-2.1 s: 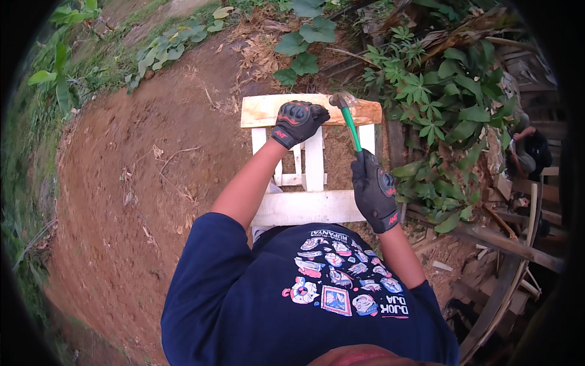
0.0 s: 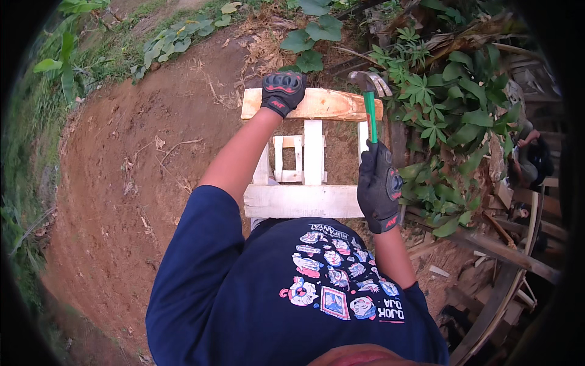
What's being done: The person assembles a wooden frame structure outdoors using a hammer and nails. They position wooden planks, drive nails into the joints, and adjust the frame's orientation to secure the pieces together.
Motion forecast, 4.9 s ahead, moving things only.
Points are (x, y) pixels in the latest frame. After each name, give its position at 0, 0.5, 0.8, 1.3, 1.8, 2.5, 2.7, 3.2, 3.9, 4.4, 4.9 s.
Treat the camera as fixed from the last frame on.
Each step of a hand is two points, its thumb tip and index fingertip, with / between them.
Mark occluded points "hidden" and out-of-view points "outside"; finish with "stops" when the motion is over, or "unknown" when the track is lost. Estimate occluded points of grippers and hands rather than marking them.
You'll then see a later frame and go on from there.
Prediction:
claw hammer with green handle: (371, 112) (370, 120) (395, 112) (383, 127) (345, 129) (394, 97) (343, 131) (368, 179) (334, 199) (343, 206) (354, 214)
bunch of steel nails: hidden hidden hidden hidden hidden hidden hidden hidden (303, 203) (344, 205) (347, 198)
left hand: (305, 78)/(295, 84) (307, 78)/(297, 83) (304, 78)/(294, 83) (308, 77)/(298, 82) (311, 76)/(301, 82) (304, 77)/(295, 82) (308, 77)/(299, 81) (307, 83)/(311, 103) (286, 171)/(320, 184) (331, 181)/(355, 186) (337, 174)/(360, 180)
right hand: (366, 157)/(370, 145) (357, 160)/(360, 155) (376, 156)/(383, 142) (361, 157)/(364, 153) (355, 158)/(358, 157) (375, 144)/(379, 137) (349, 159)/(354, 156) (367, 209)/(367, 206) (355, 208)/(356, 196) (357, 233)/(362, 221) (371, 225)/(373, 222)

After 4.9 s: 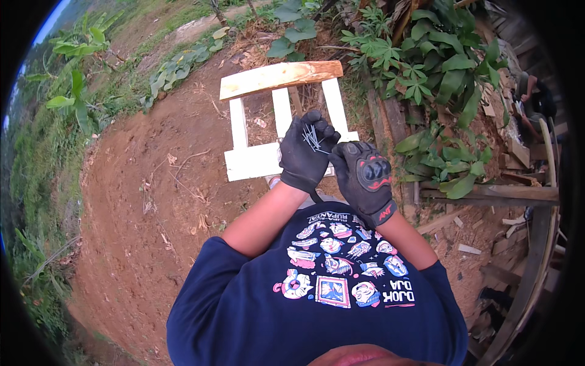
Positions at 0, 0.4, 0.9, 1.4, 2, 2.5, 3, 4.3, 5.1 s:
claw hammer with green handle: (325, 156) (333, 156) (312, 155) (311, 154) (305, 155) (322, 158) (418, 146) (325, 71) (252, 49)
left hand: (295, 117)/(316, 116) (321, 151)/(335, 141) (339, 169)/(342, 168) (339, 179)/(334, 182) (278, 127)/(283, 129) (260, 119)/(262, 121) (266, 123)/(262, 124) (243, 148)/(238, 154) (273, 77)/(269, 82)
right hand: (338, 156)/(340, 153) (353, 149)/(353, 142) (352, 161)/(350, 153) (338, 169)/(336, 162) (328, 162)/(327, 152) (345, 167)/(344, 160) (413, 155)/(413, 163) (334, 75)/(337, 81) (277, 60)/(268, 58)

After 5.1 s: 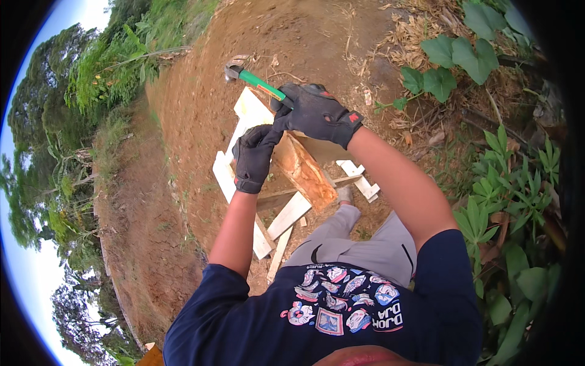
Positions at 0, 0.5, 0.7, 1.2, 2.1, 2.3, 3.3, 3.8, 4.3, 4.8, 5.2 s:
claw hammer with green handle: (263, 87) (251, 96) (245, 103) (234, 106) (284, 73) (297, 85) (257, 103) (283, 110) (299, 110) (295, 115) (301, 114)
left hand: (277, 131)/(274, 131) (279, 136)/(278, 135) (282, 137)/(278, 133) (266, 144)/(265, 143) (261, 137)/(269, 135) (276, 135)/(277, 128) (279, 137)/(280, 131) (259, 133)/(265, 126) (269, 131)/(277, 123) (272, 132)/(281, 124) (274, 132)/(278, 123)
right hand: (281, 122)/(282, 107) (277, 124)/(274, 110) (274, 125)/(270, 115) (265, 125)/(261, 121) (290, 117)/(295, 103) (297, 124)/(303, 106) (279, 128)/(277, 113) (290, 129)/(293, 119) (300, 129)/(304, 121) (300, 130)/(298, 121) (301, 129)/(303, 121)

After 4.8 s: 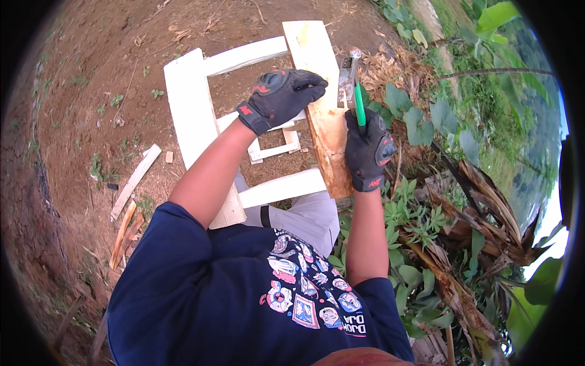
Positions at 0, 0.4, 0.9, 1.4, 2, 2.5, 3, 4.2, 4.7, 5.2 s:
claw hammer with green handle: (359, 102) (362, 106) (343, 106) (332, 108) (385, 125) (357, 160) (356, 142) (371, 158) (353, 141) (393, 145)
left hand: (321, 92)/(320, 86) (321, 93)/(321, 83) (334, 118)/(328, 100) (340, 122)/(346, 107) (340, 116)/(342, 108) (345, 110)/(344, 104) (345, 108)/(343, 105) (344, 108)/(338, 104) (285, 79)/(273, 86) (285, 78)/(272, 84)
right hand: (352, 116)/(357, 110) (351, 115)/(357, 110) (349, 123)/(357, 111) (343, 123)/(354, 111) (369, 151)/(381, 137) (334, 190)/(345, 178) (336, 174)/(352, 161) (339, 189)/(353, 177) (338, 184)/(355, 169) (352, 192)/(373, 178)

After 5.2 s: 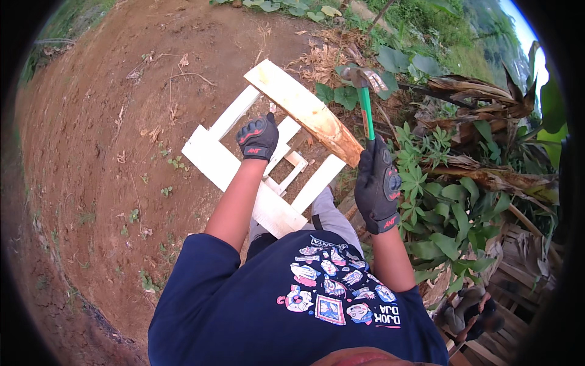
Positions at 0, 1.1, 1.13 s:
claw hammer with green handle: (367, 110) (343, 132) (343, 130)
right hand: (364, 154)/(370, 137) (354, 165)/(357, 152) (349, 166)/(351, 154)

